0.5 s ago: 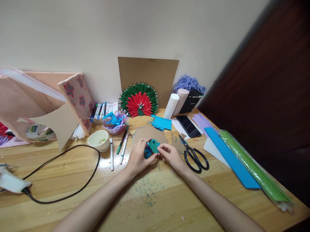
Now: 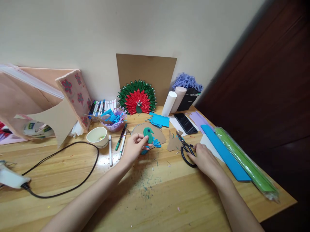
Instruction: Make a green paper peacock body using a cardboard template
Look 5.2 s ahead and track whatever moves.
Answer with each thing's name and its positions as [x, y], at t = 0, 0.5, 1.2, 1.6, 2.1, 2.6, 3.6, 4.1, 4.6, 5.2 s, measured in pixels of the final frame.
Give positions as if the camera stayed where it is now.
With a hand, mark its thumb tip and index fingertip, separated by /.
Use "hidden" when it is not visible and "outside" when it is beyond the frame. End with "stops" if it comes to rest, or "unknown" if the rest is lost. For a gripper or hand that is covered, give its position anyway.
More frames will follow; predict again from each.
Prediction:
green paper peacock body: [149, 135] [146, 131] [150, 136] [150, 136] [150, 136] [150, 136] [152, 141] [154, 141] [155, 141] [155, 144]
black scissors: [186, 148] [178, 148] [160, 160] [160, 160] [161, 159] [161, 158] [162, 162] [163, 164] stops
left hand: [152, 135]/[147, 140] [148, 132]/[145, 137] [152, 137]/[149, 141] [152, 137]/[149, 142] [153, 137]/[149, 141] [151, 138]/[149, 142] [155, 142]/[149, 146] [157, 143]/[152, 146] [158, 143]/[153, 147] [161, 149]/[153, 151]
right hand: [186, 150]/[189, 149] [180, 143]/[171, 151] [169, 156]/[151, 165] [167, 160]/[153, 165] [163, 165]/[158, 165] [157, 166]/[160, 165] [177, 167]/[156, 170] [173, 175]/[157, 170] [163, 174]/[160, 168] [175, 171]/[155, 171]

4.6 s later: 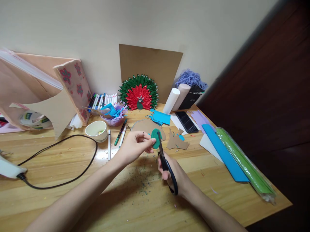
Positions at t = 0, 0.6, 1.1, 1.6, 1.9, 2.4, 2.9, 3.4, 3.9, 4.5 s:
green paper peacock body: [156, 138] [156, 141] [156, 143] [155, 136] [145, 127] [151, 134] [151, 134] [150, 131] [153, 135] [153, 134]
left hand: [159, 140]/[153, 143] [162, 147]/[153, 148] [161, 148]/[153, 148] [157, 138]/[151, 141] [145, 127]/[145, 130] [149, 134]/[148, 139] [149, 134]/[150, 138] [152, 133]/[148, 136] [156, 137]/[152, 140] [155, 136]/[151, 140]
right hand: [163, 172]/[159, 165] [176, 170]/[154, 168] [174, 179]/[159, 170] unknown

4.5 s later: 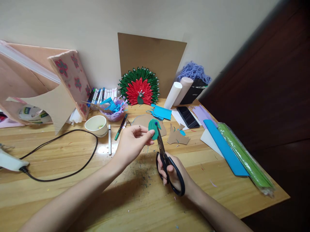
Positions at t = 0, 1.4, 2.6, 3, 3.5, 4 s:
green paper peacock body: [154, 129] [155, 129] [163, 139] [164, 141] stops
black scissors: [165, 159] [166, 160] [194, 141] [194, 141] [192, 141] [196, 143]
left hand: [156, 131]/[152, 135] [156, 131]/[153, 135] [167, 141]/[160, 143] [170, 143]/[162, 146] stops
right hand: [170, 168]/[159, 167] [172, 171]/[160, 169] [168, 140]/[176, 141] [166, 142]/[174, 141] [167, 143]/[174, 141] [170, 143]/[177, 142]

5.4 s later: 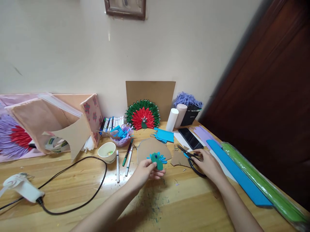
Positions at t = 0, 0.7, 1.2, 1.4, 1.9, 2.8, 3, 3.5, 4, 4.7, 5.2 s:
right hand: [190, 156]/[191, 154] [169, 171]/[169, 171] [180, 164]/[180, 155] [180, 162]/[178, 157] [180, 174]/[179, 176] [185, 163]/[185, 166] [179, 167]/[182, 168] [172, 179]/[170, 173] [169, 179]/[171, 173] [168, 174]/[171, 172] [165, 172]/[167, 175]

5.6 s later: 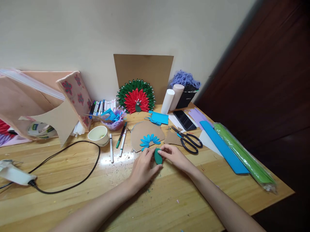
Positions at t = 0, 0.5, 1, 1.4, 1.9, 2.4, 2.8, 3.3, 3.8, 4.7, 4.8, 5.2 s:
black scissors: [185, 139] [185, 139] [185, 139] [185, 139] [185, 139] [185, 139] [185, 137] [192, 138] [204, 142] stops
left hand: [160, 165]/[159, 150] [160, 163]/[158, 148] [160, 164]/[159, 148] [160, 164]/[158, 148] [158, 161]/[158, 147] [159, 164]/[158, 153] [160, 166]/[158, 154] [159, 163]/[158, 153] [159, 161]/[159, 154] [144, 148]/[135, 130] [145, 149]/[134, 130] [136, 134]/[134, 129]
right hand: [157, 151]/[158, 154] [160, 148]/[162, 149] [160, 149]/[160, 147] [160, 149]/[160, 148] [160, 148]/[160, 146] [170, 142]/[169, 142] [183, 141]/[183, 137] [190, 141]/[192, 137] [187, 134]/[187, 134] [174, 140]/[173, 136] [172, 140]/[171, 136] [170, 141]/[167, 138]

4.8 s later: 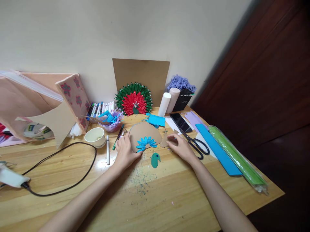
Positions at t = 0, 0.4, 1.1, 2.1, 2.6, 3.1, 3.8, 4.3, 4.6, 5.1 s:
round cardboard with blue petals: [145, 137] [143, 133] [120, 99] [115, 101] [115, 101] [124, 112] [140, 135] [136, 132] stops
stack of blue paper pieces: [156, 121] [156, 121] [156, 121] [142, 118] stops
small blue paper piece: hidden hidden hidden hidden [156, 121] [160, 121] [159, 127] [141, 140] stops
left hand: [141, 150]/[131, 132] [133, 136]/[131, 131] [105, 117]/[101, 117] [98, 114]/[97, 111] [99, 114]/[98, 111] [108, 119]/[108, 117] [129, 137]/[126, 132] [141, 140]/[145, 137] [140, 139]/[143, 135] [140, 140]/[142, 138]
right hand: [168, 142]/[167, 139] [166, 143]/[163, 140] [165, 132]/[161, 131] [157, 126]/[151, 124] [159, 121]/[157, 122] [160, 121]/[161, 124] [161, 127]/[161, 125] [143, 140]/[144, 138] [144, 136]/[142, 136] [144, 138]/[142, 139]

